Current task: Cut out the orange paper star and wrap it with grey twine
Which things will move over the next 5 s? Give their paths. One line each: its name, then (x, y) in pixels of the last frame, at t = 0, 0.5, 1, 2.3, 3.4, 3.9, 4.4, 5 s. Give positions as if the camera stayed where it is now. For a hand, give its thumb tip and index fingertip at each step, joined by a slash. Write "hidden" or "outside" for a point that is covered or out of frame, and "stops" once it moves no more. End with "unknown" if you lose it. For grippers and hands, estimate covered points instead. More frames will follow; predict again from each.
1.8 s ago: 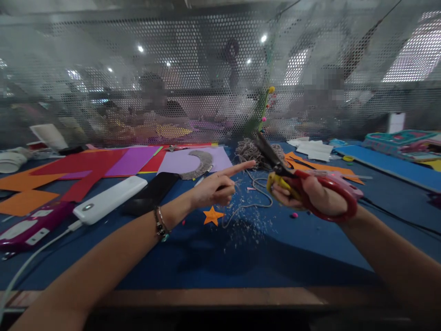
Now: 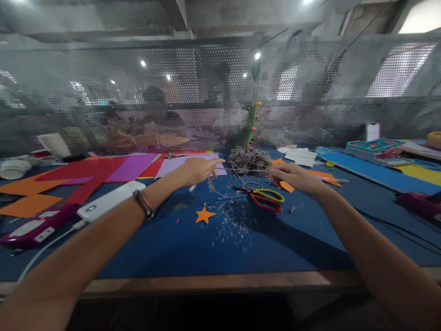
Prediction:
pink hot glue gun: (318, 184) (318, 184) (318, 184) (318, 184) (318, 184) (317, 183) (320, 156) (289, 158)
large orange paper offcut: (310, 177) (310, 177) (310, 177) (310, 177) (310, 177) (310, 177) (294, 151) (262, 162)
right hand: (265, 173)/(275, 183) (265, 199)/(279, 207) (253, 217)/(263, 225) (239, 204)/(236, 211) (333, 158)/(335, 166) (308, 171)/(307, 173) (319, 157)/(320, 169) (283, 167)/(299, 168)

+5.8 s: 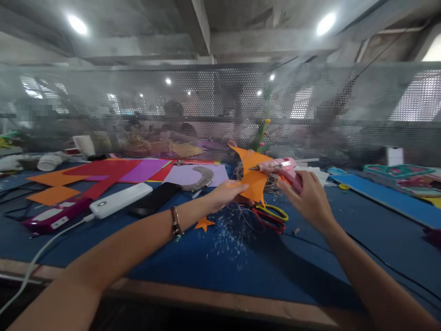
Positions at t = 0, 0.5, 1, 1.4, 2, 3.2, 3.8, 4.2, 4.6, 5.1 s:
orange paper star: (204, 223) (204, 223) (204, 223) (202, 227) (205, 225) (214, 241) stops
pink hot glue gun: (283, 169) (319, 155) (285, 167) (262, 176) (250, 192) (246, 199) (241, 208) stops
large orange paper offcut: (252, 175) (272, 168) (312, 220) stops
left hand: (247, 187)/(255, 192) (265, 177)/(265, 178) (242, 204)/(245, 201) (202, 233)/(203, 220) (202, 229)/(207, 222) (206, 250)/(211, 237) (201, 247)/(210, 246) (199, 248)/(210, 247) stops
right hand: (279, 183)/(287, 179) (318, 167)/(321, 172) unknown

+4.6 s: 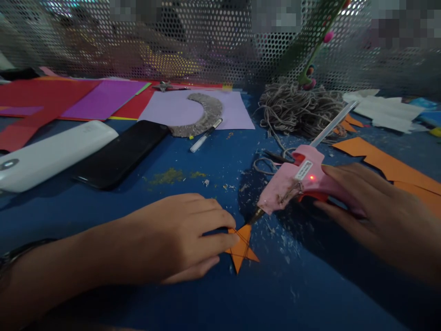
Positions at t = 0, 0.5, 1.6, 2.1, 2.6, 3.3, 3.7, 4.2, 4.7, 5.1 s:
orange paper star: (241, 246) (242, 246) (241, 247) (241, 247) (239, 246) (240, 254) (238, 257) (238, 266) stops
pink hot glue gun: (298, 180) (300, 178) (301, 178) (301, 178) (298, 176) outside (437, 172) stops
left hand: (212, 250)/(235, 249) (212, 251)/(233, 248) (213, 250)/(234, 246) (215, 250)/(234, 246) (217, 262)/(239, 239) (241, 271)/(233, 244) (239, 273)/(224, 250) (232, 273)/(216, 247) (214, 226)/(205, 236) (214, 246)/(219, 251)
right hand: (316, 202)/(313, 178) (320, 201)/(317, 173) (324, 203)/(317, 173) (322, 202)/(317, 174) (325, 204)/(319, 178) outside outside (301, 187)/(282, 186) (291, 172)/(285, 181) (317, 172)/(308, 188)

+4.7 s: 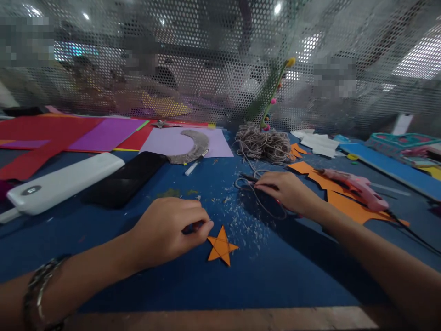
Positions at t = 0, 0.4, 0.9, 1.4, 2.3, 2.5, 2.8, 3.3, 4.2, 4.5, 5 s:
short piece of grey twine: hidden (260, 194) (230, 220) (224, 220) (222, 223) stops
left hand: (206, 221)/(200, 233) (207, 236)/(210, 243) (202, 261)/(216, 266) (203, 263)/(218, 264) (204, 256)/(218, 258) (201, 246)/(220, 240) (199, 242)/(220, 226) (203, 246)/(217, 233) (205, 246)/(215, 235) stops
right hand: (257, 185)/(255, 192) (264, 182)/(263, 193) (232, 216)/(235, 228) (233, 221)/(228, 224) (230, 222)/(226, 228) stops

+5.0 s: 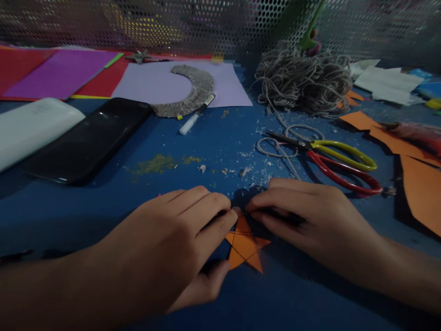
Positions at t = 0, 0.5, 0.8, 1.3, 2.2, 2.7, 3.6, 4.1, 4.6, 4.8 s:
left hand: (219, 245)/(232, 224) (220, 246)/(230, 226) (220, 244)/(232, 223) (216, 246)/(232, 224) (212, 242)/(234, 220) (216, 242)/(231, 225) (219, 242)/(227, 230) (217, 244)/(226, 234) unknown
right hand: (257, 208)/(248, 216) (261, 211)/(249, 219) (260, 209)/(249, 217) (261, 212)/(247, 216) (263, 216)/(249, 220) (264, 216)/(250, 220) (267, 223)/(256, 230) (268, 224)/(253, 229) (267, 223)/(252, 227) (269, 221)/(246, 214)

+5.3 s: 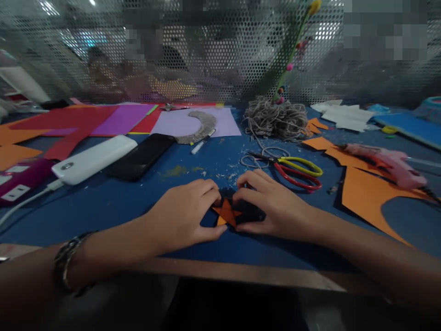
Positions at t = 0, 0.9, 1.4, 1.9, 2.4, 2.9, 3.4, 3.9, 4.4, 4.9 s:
orange paper star: (226, 213) (225, 207) (239, 173) (239, 177) (241, 185) (243, 194) (238, 196) (236, 194) (231, 188) (232, 185)
short piece of grey twine: (229, 197) (237, 194) (250, 175) (254, 171) (256, 190) (253, 199) (250, 198) (249, 196) (248, 192) (249, 185)
left hand: (223, 223)/(216, 207) (233, 202)/(223, 205) (245, 165)/(235, 163) (252, 176)/(236, 168) (256, 188)/(244, 177) (250, 205)/(250, 194) (250, 206)/(249, 195) (250, 204)/(246, 194) (246, 190)/(240, 185) (245, 181)/(236, 178)
right hand: (236, 226)/(235, 206) (246, 199)/(236, 183) (258, 189)/(248, 181) (265, 184)/(257, 184) (262, 201)/(264, 213) (255, 202)/(261, 212) (250, 200)/(261, 212) (252, 197)/(256, 205) (250, 197)/(253, 204) (253, 194)/(252, 202)

